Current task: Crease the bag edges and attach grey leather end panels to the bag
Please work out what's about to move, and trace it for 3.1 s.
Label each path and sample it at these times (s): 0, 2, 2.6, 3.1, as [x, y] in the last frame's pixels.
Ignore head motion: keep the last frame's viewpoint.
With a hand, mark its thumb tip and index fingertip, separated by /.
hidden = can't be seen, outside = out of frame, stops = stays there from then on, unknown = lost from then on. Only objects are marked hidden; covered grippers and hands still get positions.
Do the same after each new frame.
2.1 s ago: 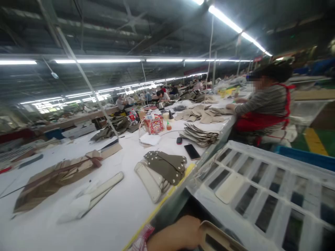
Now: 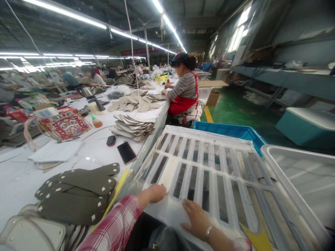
dark pocket insert with cream top panel: [169, 174] hidden outside outside

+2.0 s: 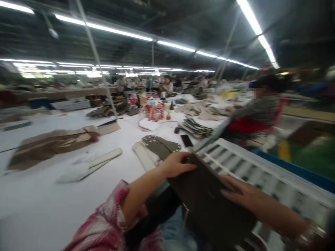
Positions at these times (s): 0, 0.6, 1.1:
dark pocket insert with cream top panel: [209, 199] [231, 194] [233, 215]
left hand: [199, 169]/[199, 164] [206, 187]/[205, 182] [201, 205]/[201, 203]

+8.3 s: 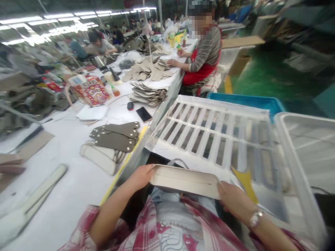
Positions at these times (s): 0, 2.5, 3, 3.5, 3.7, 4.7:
olive-grey leather bag with handle: [183, 191] [186, 190] [186, 190] [185, 186] [185, 182] [179, 182]
left hand: [153, 170]/[156, 170] [149, 170]/[147, 186] [150, 174]/[146, 180] [156, 175]/[150, 178] [158, 177]/[152, 180] [157, 176]/[152, 182]

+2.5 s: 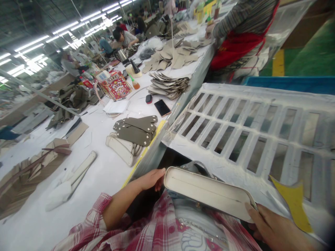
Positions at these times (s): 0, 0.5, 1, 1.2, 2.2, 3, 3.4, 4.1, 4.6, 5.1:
olive-grey leather bag with handle: [205, 197] [206, 197] [205, 193] [205, 189] [198, 187] [194, 181] [194, 181] [194, 180] [203, 193] [203, 185]
dark pocket insert with cream top panel: [209, 193] [209, 193] [208, 192] [206, 192] [200, 191] [200, 189] [197, 190] [196, 188] [206, 192] [202, 191]
left hand: [165, 169]/[162, 184] [166, 173]/[161, 178] [172, 175]/[165, 176] [173, 178]/[167, 179] [173, 176]/[167, 181] [218, 212]/[224, 200] [226, 221]/[237, 206] [233, 237]/[246, 206] [169, 177]/[166, 172] [183, 180]/[190, 169]
right hand: [256, 218]/[245, 208] [250, 212]/[254, 218] [251, 209]/[252, 218] [249, 206]/[256, 222] [253, 200]/[252, 218] [250, 205]/[256, 221] [245, 199]/[253, 217] [237, 199]/[253, 214] [239, 203]/[252, 215] [250, 207]/[247, 194]

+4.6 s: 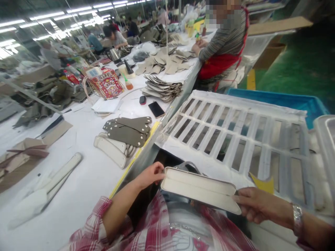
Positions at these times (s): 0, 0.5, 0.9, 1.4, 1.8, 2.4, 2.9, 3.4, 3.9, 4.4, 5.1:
olive-grey leather bag with handle: [198, 190] [198, 182] [199, 202] [199, 208] [196, 197] [196, 185] [192, 182] [195, 182] stops
dark pocket insert with cream top panel: [200, 189] [197, 188] [200, 192] [199, 196] [198, 192] [197, 192] [193, 188] [198, 189] [197, 190] stops
left hand: [165, 176]/[162, 172] [179, 179]/[185, 168] [215, 185]/[227, 188] unknown
right hand: [229, 196]/[239, 206] [238, 199]/[234, 188] [233, 187]/[225, 187] [233, 189]/[231, 195] [224, 187]/[222, 185] [202, 180]/[194, 178] [183, 174]/[178, 174] [179, 175]/[175, 177] [228, 189]/[220, 177] [231, 219]/[227, 218] [232, 216]/[227, 212]

